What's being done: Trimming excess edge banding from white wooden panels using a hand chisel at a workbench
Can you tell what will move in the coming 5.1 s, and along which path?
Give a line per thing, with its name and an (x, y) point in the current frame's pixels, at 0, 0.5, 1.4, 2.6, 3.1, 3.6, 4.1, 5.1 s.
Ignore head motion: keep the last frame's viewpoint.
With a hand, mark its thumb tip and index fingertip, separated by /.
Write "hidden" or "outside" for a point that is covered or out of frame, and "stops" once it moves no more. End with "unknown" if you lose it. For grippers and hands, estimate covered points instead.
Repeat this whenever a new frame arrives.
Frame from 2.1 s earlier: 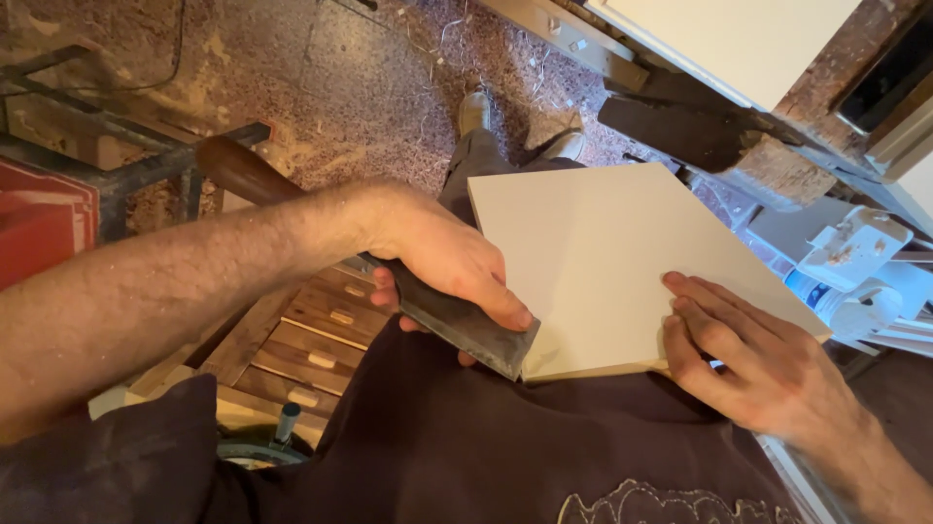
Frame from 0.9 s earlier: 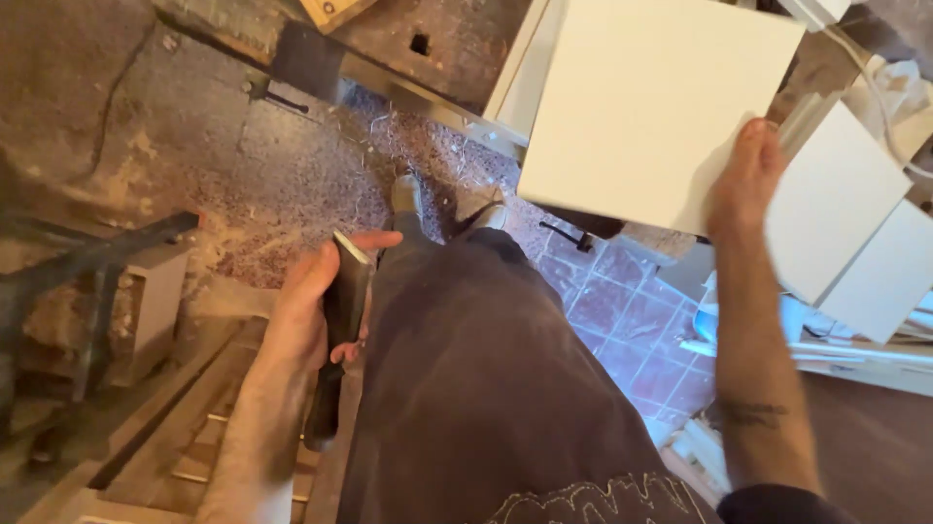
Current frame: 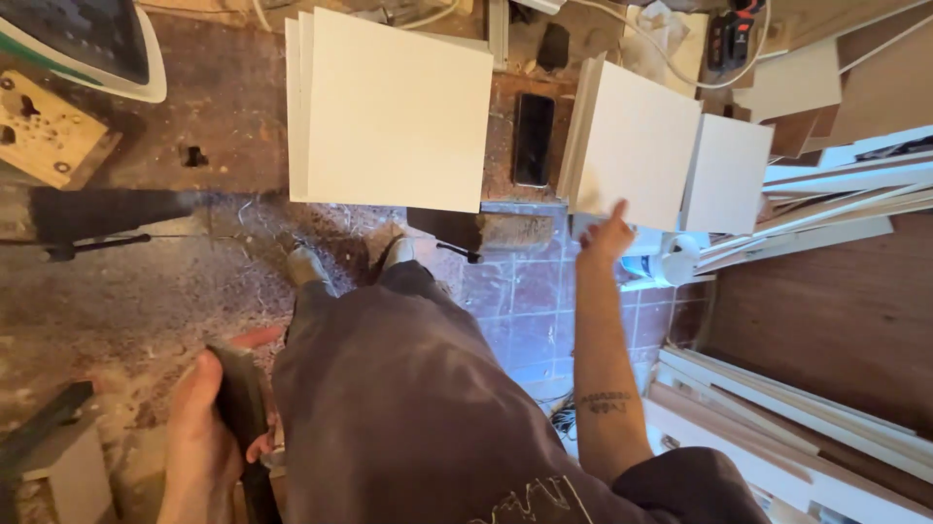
wide chisel with wooden handle: (248, 429) (301, 378) (254, 181) (135, 295) outside outside outside hidden
white square panel: (639, 146) (637, 148) (592, 113) (374, 269) (382, 232) (360, 250) (382, 253) (320, 341)
left hand: (205, 346)/(279, 329) (281, 295)/(338, 301) (334, 137)/(315, 125) (232, 294)/(194, 179) (83, 495)/(111, 452) (200, 498)/(225, 499) (205, 439)/(232, 446) unknown
right hand: (623, 196)/(606, 217) (631, 201)/(617, 212) (582, 250)/(578, 219) (460, 106)/(455, 89) (371, 96)/(443, 133) (306, 131)/(400, 149) (317, 134)/(398, 151) (344, 363)/(409, 264)

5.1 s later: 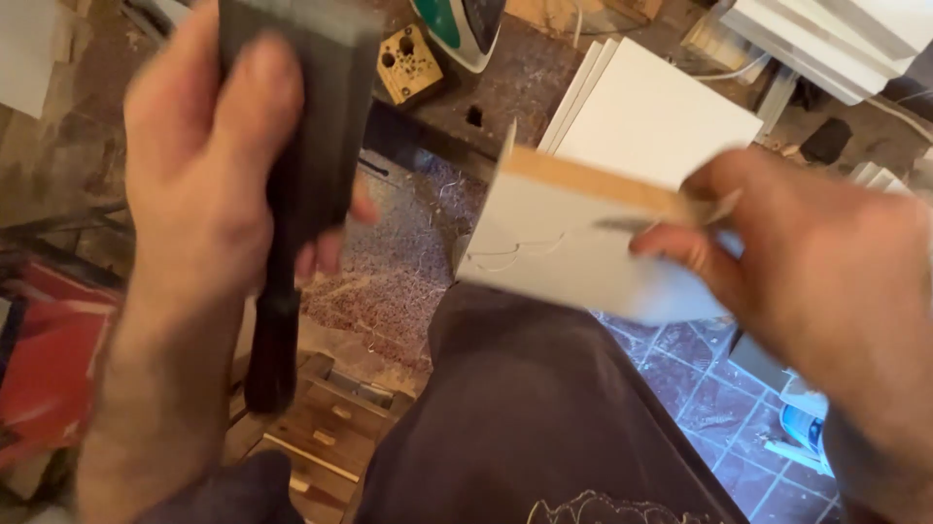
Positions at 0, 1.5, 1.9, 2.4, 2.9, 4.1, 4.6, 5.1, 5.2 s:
wide chisel with wooden handle: (296, 189) (453, 321) (441, 280) (451, 279) (515, 226) (426, 368) (425, 351) (434, 306) (442, 294)
white square panel: (598, 240) (574, 279) (569, 283) (564, 295) (621, 278) (702, 253) (686, 254) (646, 254) (646, 247)
left hand: (295, 56)/(341, 68) (517, 275)/(533, 282) (485, 283)/(481, 302) (509, 263)/(513, 250) (547, 257)/(566, 177) (479, 314)/(494, 296) (473, 310)/(469, 327) (486, 272)/(484, 295) (495, 254)/(500, 277)
right hand: (636, 247)/(706, 211) (580, 331)/(605, 307) (577, 342)/(601, 321) (555, 364)/(573, 339) (673, 201)/(691, 216) (818, 184)/(809, 161) (791, 179)/(811, 185) (729, 174)/(769, 188) (724, 177)/(774, 186)

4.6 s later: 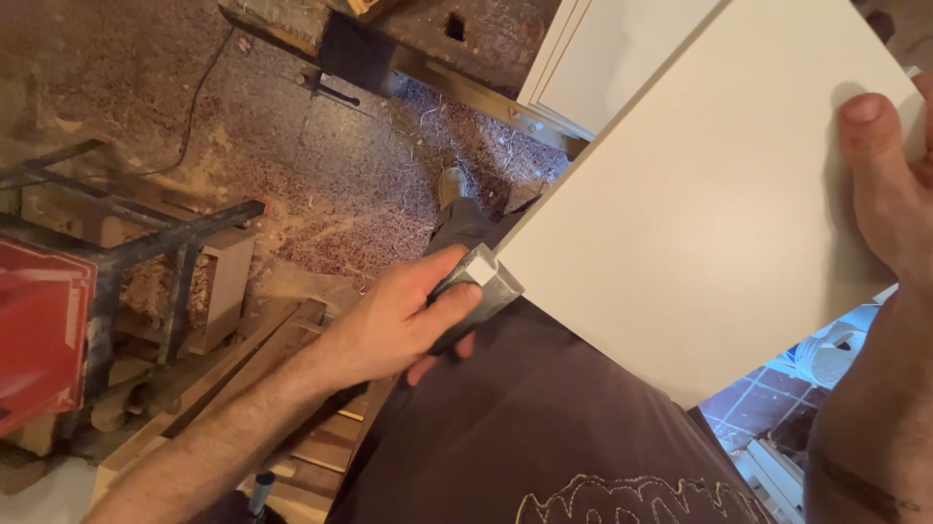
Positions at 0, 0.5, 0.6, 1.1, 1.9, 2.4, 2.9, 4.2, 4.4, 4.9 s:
wide chisel with wooden handle: (423, 342) (430, 292) (439, 281) (426, 200) (408, 356) (429, 358) (439, 334) (406, 281) (411, 264) (405, 265)
white square panel: (714, 196) (689, 212) (691, 204) (701, 294) (591, 278) (587, 280) (598, 278) (582, 286) stops
left hand: (476, 290)/(473, 308) (491, 247)/(489, 273) (503, 229)/(508, 253) unknown
right hand: (860, 100)/(877, 105) (804, 103)/(849, 118) (799, 107)/(859, 115) (783, 218)/(914, 179) (626, 324)/(666, 324) (615, 335)/(647, 337) (617, 335)/(649, 338) (641, 364)/(646, 343) (646, 365)/(646, 346) (646, 357)/(637, 349)

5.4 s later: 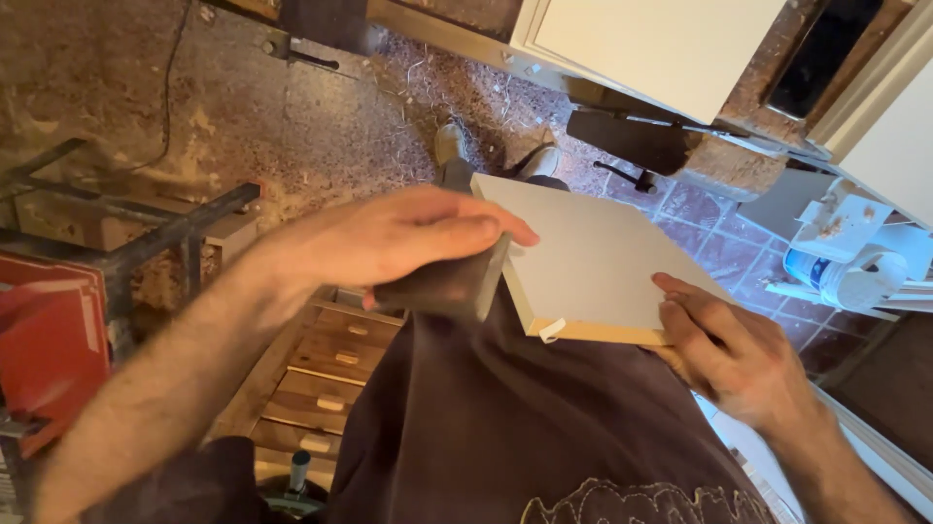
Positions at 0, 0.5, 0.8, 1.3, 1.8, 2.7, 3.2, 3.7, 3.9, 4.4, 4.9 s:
wide chisel with wooden handle: (401, 287) (403, 343) (387, 334) (413, 288) (380, 266) (485, 250) (529, 241) (494, 215) (492, 199) (397, 276) (414, 270)
white square panel: (605, 265) (591, 244) (599, 229) (644, 176) outside outside stops
white square panel: (897, 153) (897, 153) (897, 153) (897, 153) (897, 153) (897, 153) outside hidden hidden (726, 188) (744, 194)
left hand: (487, 231)/(522, 238) (481, 298)/(541, 265) (452, 297)/(489, 298) (471, 249)/(505, 191) (356, 210)/(409, 206) (483, 174)/(519, 198) (536, 167)/(561, 192) (508, 171)/(524, 172) (532, 167)/(529, 180) (495, 223)/(457, 247) (517, 222)/(484, 233)
right hand: (659, 343)/(666, 314) (640, 302)/(645, 266) (640, 282)/(654, 254) (751, 195)/(762, 183) (845, 39)/(869, 10) (919, 207)/(868, 225) outside/(924, 215) outside outside (841, 33)/(846, 69) (827, 41)/(829, 82)

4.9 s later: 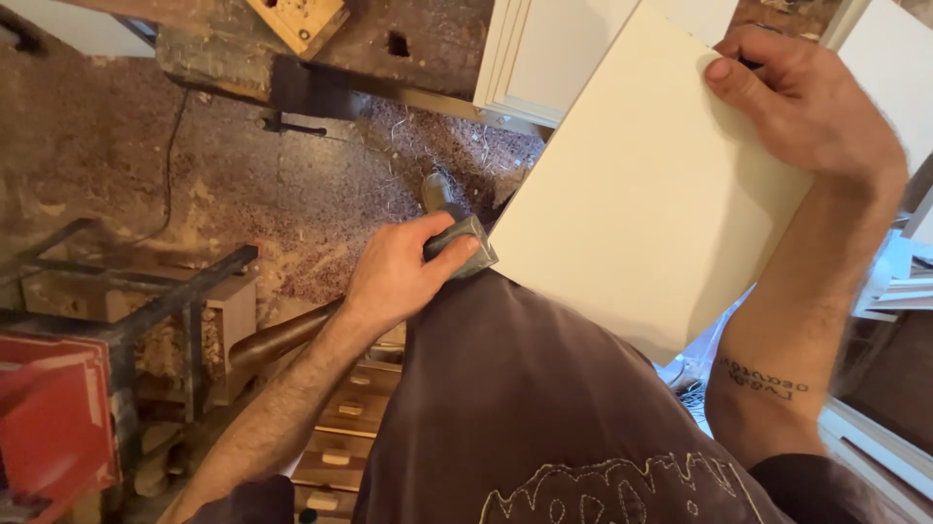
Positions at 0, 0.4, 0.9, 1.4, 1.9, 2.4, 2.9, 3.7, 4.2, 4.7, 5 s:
wide chisel with wooden handle: (386, 291) (435, 234) (514, 115) (426, 231) (441, 330) (450, 328) (453, 326) (420, 266) (446, 246) (385, 389) (410, 378)
white square panel: (652, 189) (657, 193) (678, 205) (686, 207) (571, 238) (567, 236) (565, 250) (538, 268) (610, 257) (705, 227) (707, 224)
left hand: (475, 238)/(449, 254) (524, 181)/(481, 206) (622, 28)/(591, 64) (456, 103)/(493, 91) (486, 256)/(506, 242) (504, 240)/(519, 238) (523, 278)/(533, 285) (478, 264)/(488, 250) (490, 264)/(495, 160) (426, 333)/(451, 304) (454, 326)/(486, 291)
right hand: (709, 62)/(721, 94) (723, 68)/(730, 90) (748, 95)/(760, 87) (731, 260)/(783, 217) (605, 293)/(630, 268) (599, 301)/(618, 277) (589, 318)/(607, 298) (546, 367)/(559, 331) (658, 142)/(679, 179) (808, 127)/(784, 97) (818, 126)/(795, 87)

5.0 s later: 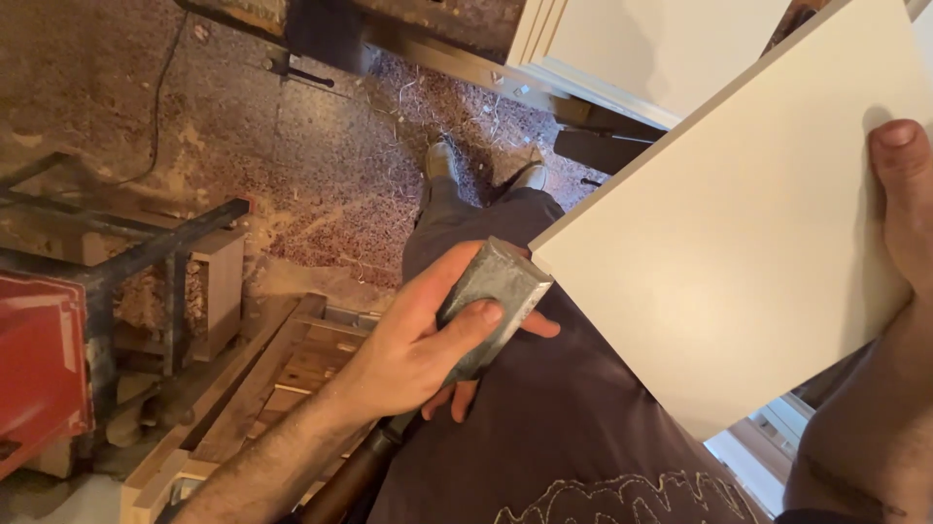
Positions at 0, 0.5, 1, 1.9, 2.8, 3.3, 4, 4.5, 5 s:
wide chisel with wooden handle: (442, 357) (457, 347) (437, 329) (465, 230) (161, 359) (384, 333) (434, 318) (424, 328) (373, 305)
white square panel: (744, 218) (756, 223) (743, 219) (714, 217) (574, 231) (537, 224) (568, 212) (566, 230) (576, 252)
left hand: (498, 304)/(527, 268) (520, 288)/(534, 264) (504, 287)/(495, 307) (541, 156)/(549, 185) (195, 272)/(177, 234) (394, 273)/(418, 247) (482, 230)/(497, 224) (498, 264)/(506, 272) (464, 276)/(403, 322)
right hand: (896, 121)/(866, 79) (915, 122)/(874, 89) (874, 115)/(892, 106) (759, 116)/(816, 27) (613, 273)/(686, 264) (565, 265)/(613, 272) (588, 266)/(634, 272) (591, 288)/(626, 289) (629, 280)/(629, 287)

